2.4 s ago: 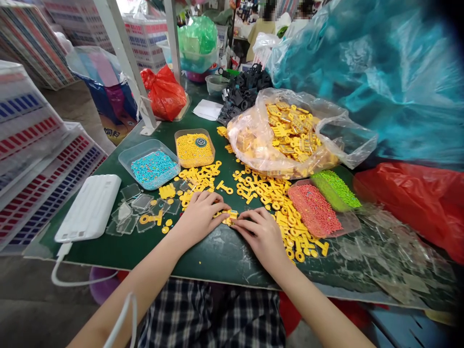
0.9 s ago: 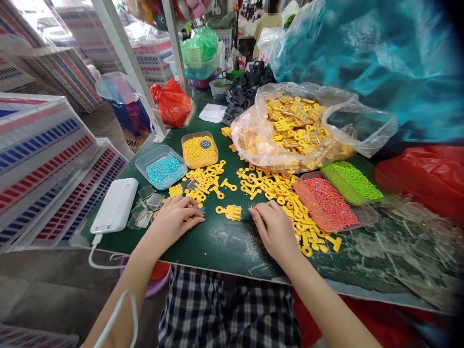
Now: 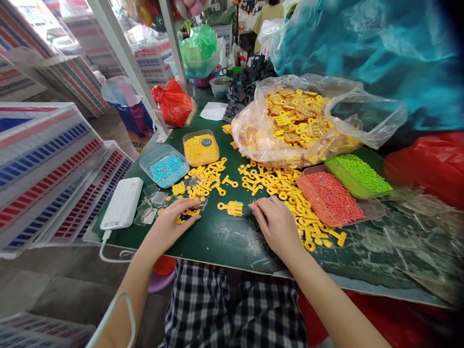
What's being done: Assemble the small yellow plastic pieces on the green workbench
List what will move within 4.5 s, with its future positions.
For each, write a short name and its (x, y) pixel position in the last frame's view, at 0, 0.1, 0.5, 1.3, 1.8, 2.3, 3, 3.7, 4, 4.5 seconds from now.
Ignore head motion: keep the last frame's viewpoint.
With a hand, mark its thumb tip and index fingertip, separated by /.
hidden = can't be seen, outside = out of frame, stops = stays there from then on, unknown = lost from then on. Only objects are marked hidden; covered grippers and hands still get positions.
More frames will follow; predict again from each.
left hand: (201, 213)/(202, 205) (197, 210)/(198, 202) (198, 211)/(196, 214) (231, 209)/(227, 211) (229, 203)/(227, 206) (214, 186)/(212, 190) (213, 185)/(210, 189) (195, 170)/(197, 165) (210, 170)/(215, 170) (264, 183)/(261, 187)
right hand: (250, 206)/(254, 217) (249, 207)/(254, 218) (249, 207)/(251, 215) (362, 179)/(362, 193) (359, 184)/(357, 182) (372, 188)/(367, 188) (376, 187)/(364, 191) (379, 188)/(366, 192) (383, 186)/(366, 191) (388, 184)/(367, 191)

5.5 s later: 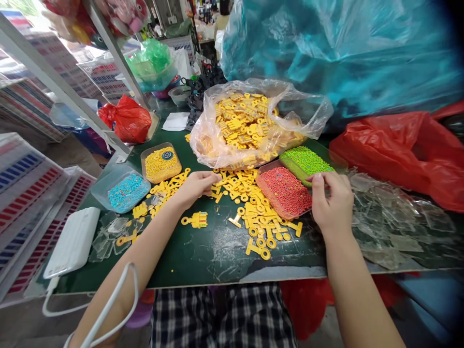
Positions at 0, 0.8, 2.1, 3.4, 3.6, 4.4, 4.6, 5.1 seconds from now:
left hand: (223, 180)/(214, 184) (192, 175)/(198, 168) (174, 163)/(174, 161) (186, 168)/(194, 163) (192, 165)/(203, 163) (279, 178)/(275, 145) (212, 176)/(208, 150) (176, 200)/(178, 183)
right hand: (317, 177)/(307, 185) (324, 179)/(313, 186) (194, 216)/(197, 216) (297, 142)/(302, 149) (322, 135)/(324, 150) (343, 215)/(342, 204) (341, 216)/(343, 207) (309, 202)/(328, 201)

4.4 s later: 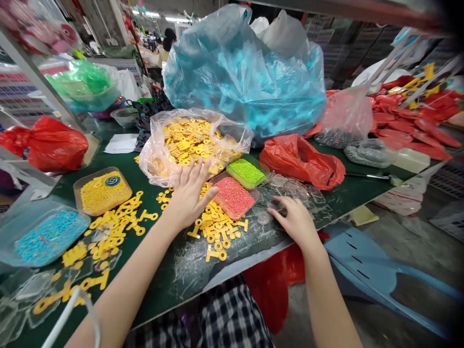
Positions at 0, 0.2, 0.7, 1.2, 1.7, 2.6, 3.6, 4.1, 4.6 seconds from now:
clear plastic cover: hidden hidden (248, 203) (145, 229) (153, 241) (146, 227) (156, 242) (158, 244) (159, 244)
left hand: (218, 188)/(213, 163) (161, 197)/(157, 173) (125, 229)/(127, 210) (153, 246)/(152, 223) (152, 246)/(153, 231) (150, 236)/(145, 222) (156, 254)/(154, 240) (155, 255)/(157, 238) (154, 253)/(158, 237)
right hand: (271, 207)/(271, 200) (272, 209)/(273, 201) (242, 202)/(255, 199) (137, 224)/(163, 218) (158, 244)/(155, 229) (148, 233)/(147, 239) (157, 240)/(155, 231) (161, 251)/(162, 239) (162, 253)/(163, 238)

